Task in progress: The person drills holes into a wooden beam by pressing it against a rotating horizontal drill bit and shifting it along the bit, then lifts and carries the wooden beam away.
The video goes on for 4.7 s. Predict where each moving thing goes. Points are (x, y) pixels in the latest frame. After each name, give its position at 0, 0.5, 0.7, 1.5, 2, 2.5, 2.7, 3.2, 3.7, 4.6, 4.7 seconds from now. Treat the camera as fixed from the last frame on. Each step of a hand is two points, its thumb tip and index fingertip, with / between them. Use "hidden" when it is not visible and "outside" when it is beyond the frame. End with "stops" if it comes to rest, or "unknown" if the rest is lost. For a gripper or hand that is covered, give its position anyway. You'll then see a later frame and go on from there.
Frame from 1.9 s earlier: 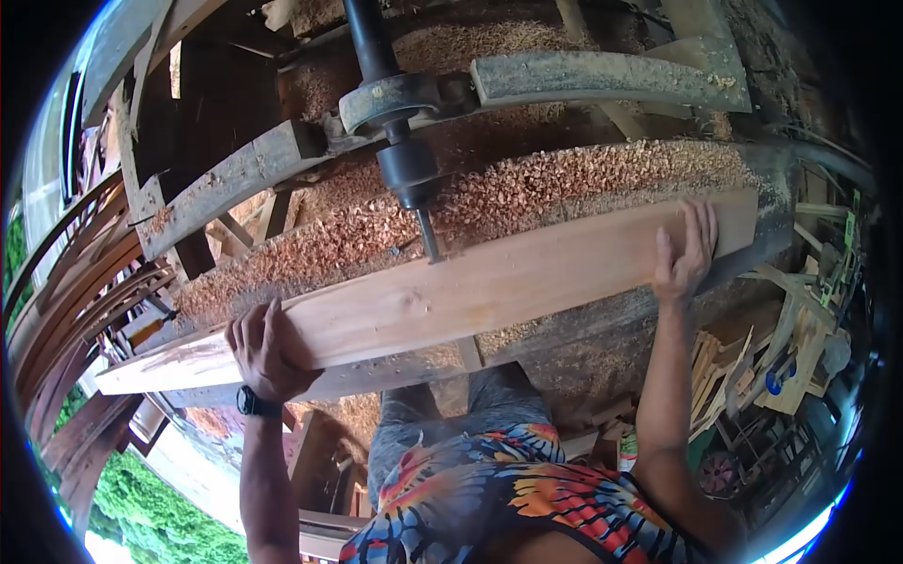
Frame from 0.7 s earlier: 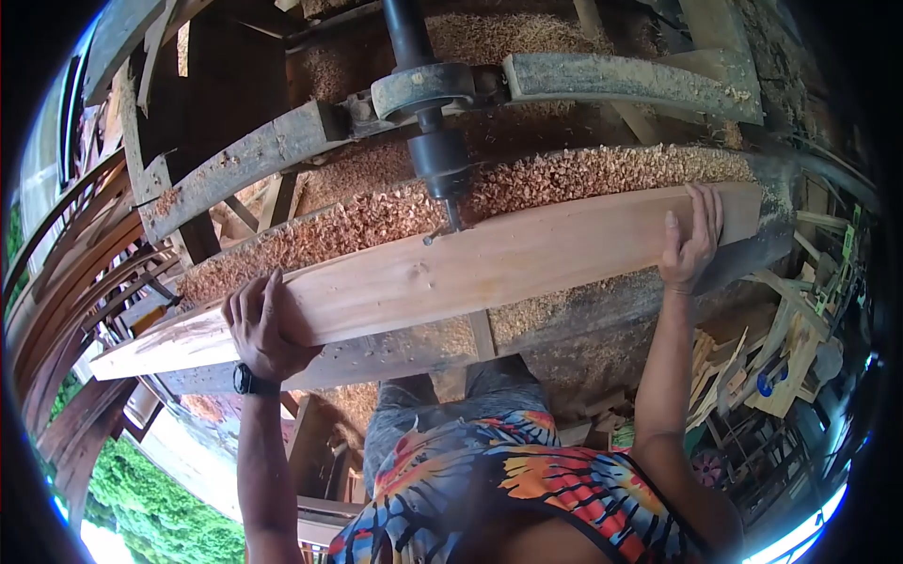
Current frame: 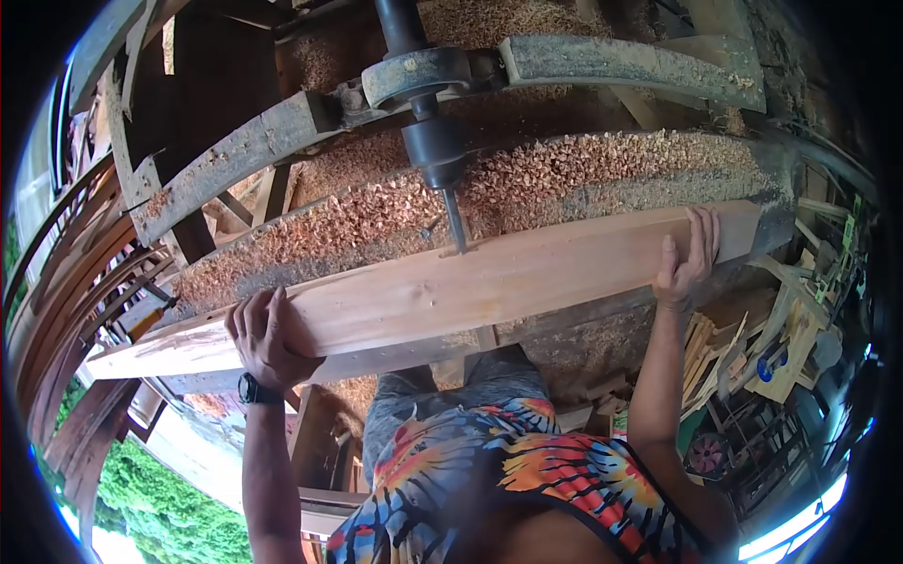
long pale wooden beam: (423, 296) (425, 303) (429, 322) (408, 284) (410, 294) (396, 272) (394, 274) (389, 272) (403, 270) stops
left hand: (312, 340)/(283, 286) (314, 345)/(285, 290) (321, 354)/(292, 305) (303, 338)/(268, 277) (306, 339)/(273, 283) (266, 339)/(234, 280) (267, 339)/(237, 282) (272, 333)/(249, 276) (278, 332)/(250, 275) (286, 330)/(268, 286) (289, 329)/(275, 284)
right hand: (667, 236)/(690, 207) (665, 243)/(689, 216) (658, 275)/(683, 247) (663, 216)/(687, 189) (660, 231)/(685, 206) (699, 189)/(726, 207) (686, 160)/(725, 199) (700, 167)/(735, 199) (752, 172)/(763, 187) (762, 186)/(758, 183) (755, 178)/(750, 190)

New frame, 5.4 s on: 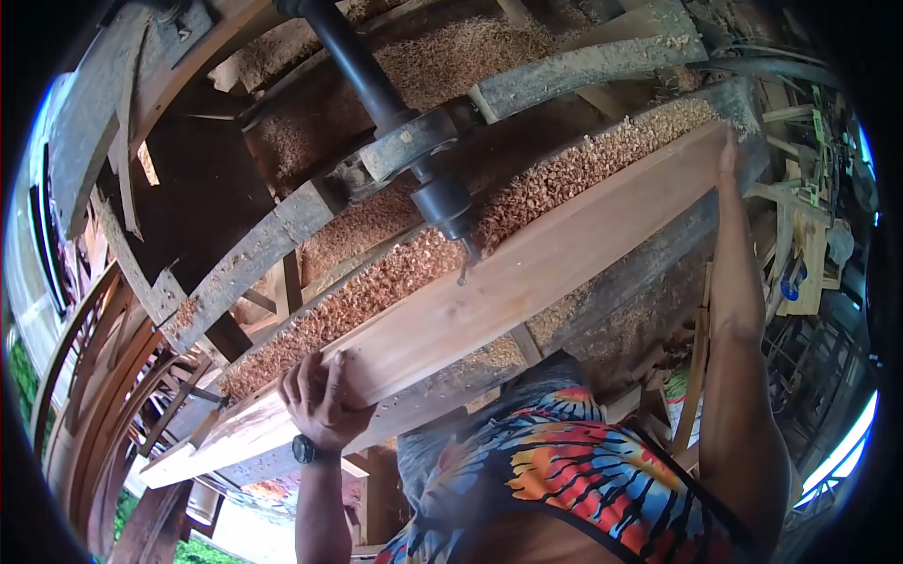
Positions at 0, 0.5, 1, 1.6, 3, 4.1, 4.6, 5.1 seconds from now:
long pale wooden beam: (443, 319) (435, 322) (435, 329) (430, 321) (350, 455) (387, 428) (398, 409) (399, 408)
left hand: (362, 390)/(341, 352) (380, 382)/(351, 336) (358, 391)/(331, 347) (364, 391)/(336, 346) (296, 471)/(259, 451) (370, 443)/(336, 415) (376, 431)/(342, 398) (376, 430)/(341, 395)
right hand: (728, 117)/(726, 128) (723, 109)/(723, 125) (722, 118)/(723, 132) (713, 114)/(720, 129) (600, 309)/(604, 306) (607, 289)/(613, 265) (621, 253)/(618, 234) (621, 250)/(618, 231)

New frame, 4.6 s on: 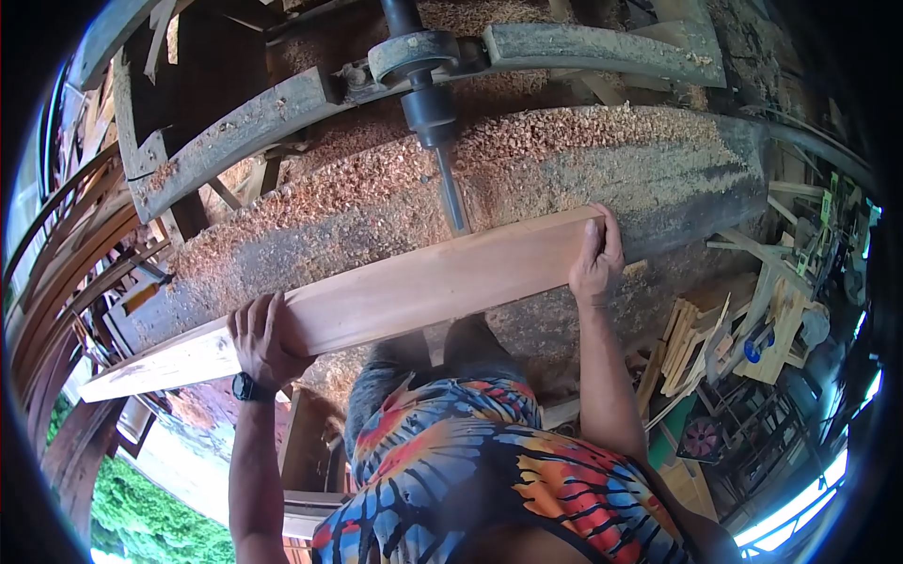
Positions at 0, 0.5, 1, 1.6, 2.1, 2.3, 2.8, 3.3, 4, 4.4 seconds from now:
right hand: (593, 220)/(594, 204) (593, 216)/(595, 201) (594, 213)/(596, 197) (599, 205)/(599, 189) (599, 204)/(599, 188) (598, 204)/(598, 188) (600, 206)/(599, 190) (599, 204)/(598, 189) (599, 203)/(598, 188) (599, 193)/(599, 178)

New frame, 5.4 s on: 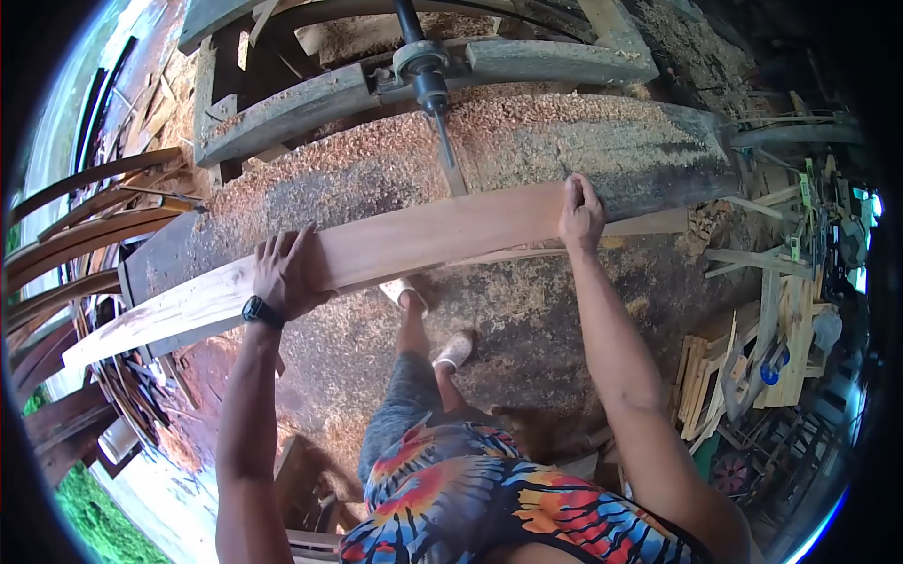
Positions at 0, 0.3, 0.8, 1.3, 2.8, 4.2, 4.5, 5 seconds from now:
long pale wooden beam: (330, 259) (327, 238) (334, 218) (327, 210) (303, 208) (298, 243) (288, 224) (281, 213)
left hand: (327, 293)/(311, 224) (320, 279)/(306, 206) (312, 262)/(306, 201) (307, 257)/(303, 200) (292, 256)/(265, 196) (297, 285)/(275, 226) (265, 281)/(254, 219) (255, 275)/(246, 212)
right hand: (568, 184)/(571, 179) (562, 159)/(566, 153) (563, 156)/(562, 149) (559, 147)/(557, 141) (548, 122)/(552, 118) (569, 192)/(571, 185) (542, 184)/(546, 176) (529, 177)/(534, 168)

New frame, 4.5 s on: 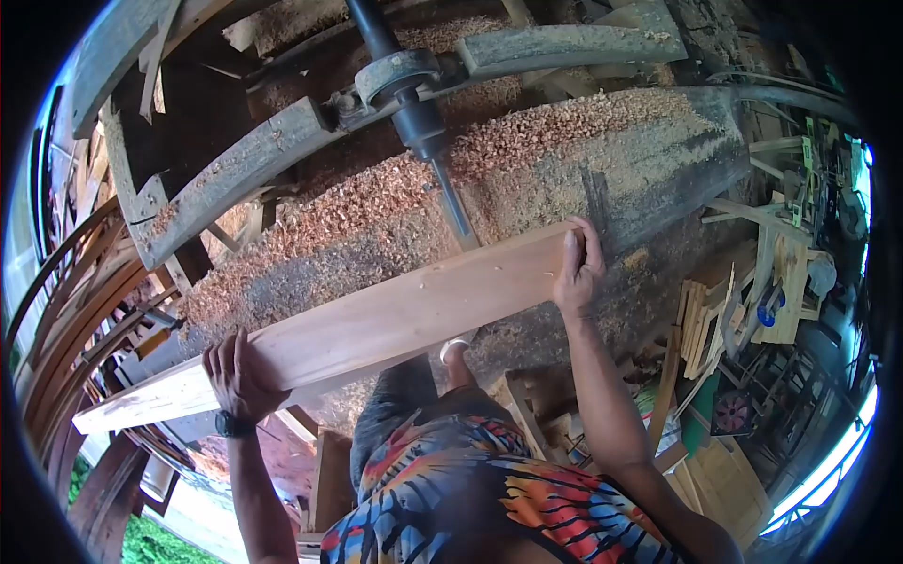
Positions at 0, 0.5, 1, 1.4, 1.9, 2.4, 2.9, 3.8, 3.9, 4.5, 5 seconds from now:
long pale wooden beam: (289, 351) (277, 342) (282, 333) (282, 329) (276, 348) (273, 340) (266, 364) (268, 365) (268, 364) (283, 344) (285, 339)
left hand: (279, 380)/(242, 330) (266, 377)/(229, 322) (271, 374)/(231, 319) (263, 369)/(232, 321) (258, 378)/(233, 336) (264, 379)/(238, 327) (269, 385)/(237, 336) (269, 386)/(237, 334) (268, 384)/(237, 334) (262, 383)/(240, 333) (261, 382)/(238, 329)
right hand: (570, 233)/(572, 217) (555, 226)/(559, 210) (556, 217)/(562, 200) (557, 217)/(562, 200) (553, 244)/(559, 224) (555, 229)/(562, 209) (570, 223)/(570, 204) (564, 222)/(568, 205) (564, 222)/(567, 204) (555, 221)/(559, 202) (552, 216)/(557, 196)

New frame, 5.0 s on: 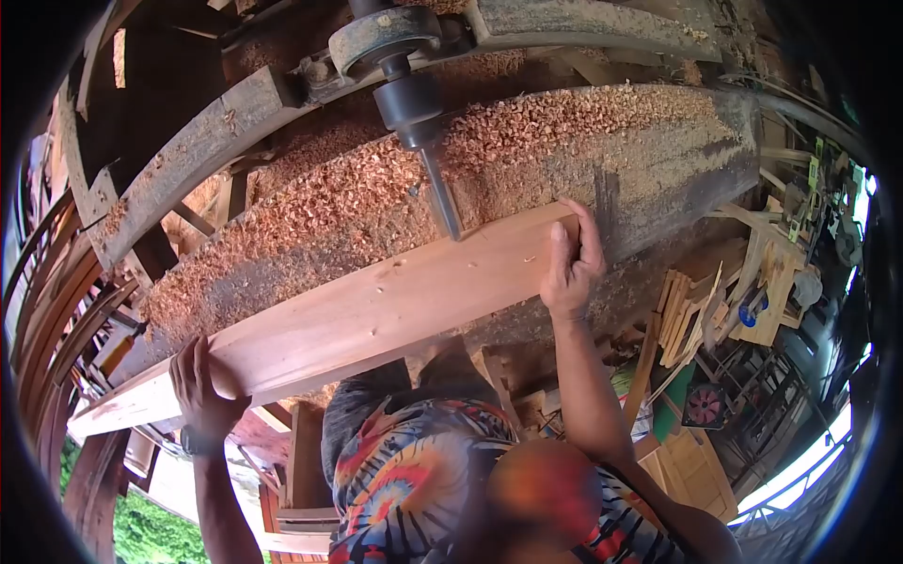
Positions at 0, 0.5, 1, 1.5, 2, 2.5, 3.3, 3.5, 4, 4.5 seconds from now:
long pale wooden beam: (250, 361) (250, 359) (246, 357) (245, 358) (237, 361) (240, 381) (224, 371) (218, 365) (213, 363) (217, 358)
left hand: (231, 386)/(202, 336) (231, 387)/(202, 334) (233, 388)/(202, 335) (230, 388)/(202, 334) (235, 372)/(199, 344) (241, 368)/(190, 345) (229, 356)/(179, 335) (225, 354)/(174, 330) (219, 348)/(168, 324) (229, 349)/(168, 313)
right hand: (558, 224)/(566, 200) (557, 223)/(567, 198) (557, 224)/(567, 198) (564, 221)/(567, 196) (557, 218)/(566, 193) (553, 210)/(569, 185) (553, 194)/(567, 171) (548, 190)/(565, 165) (549, 173)/(566, 146) (548, 164)/(565, 136)

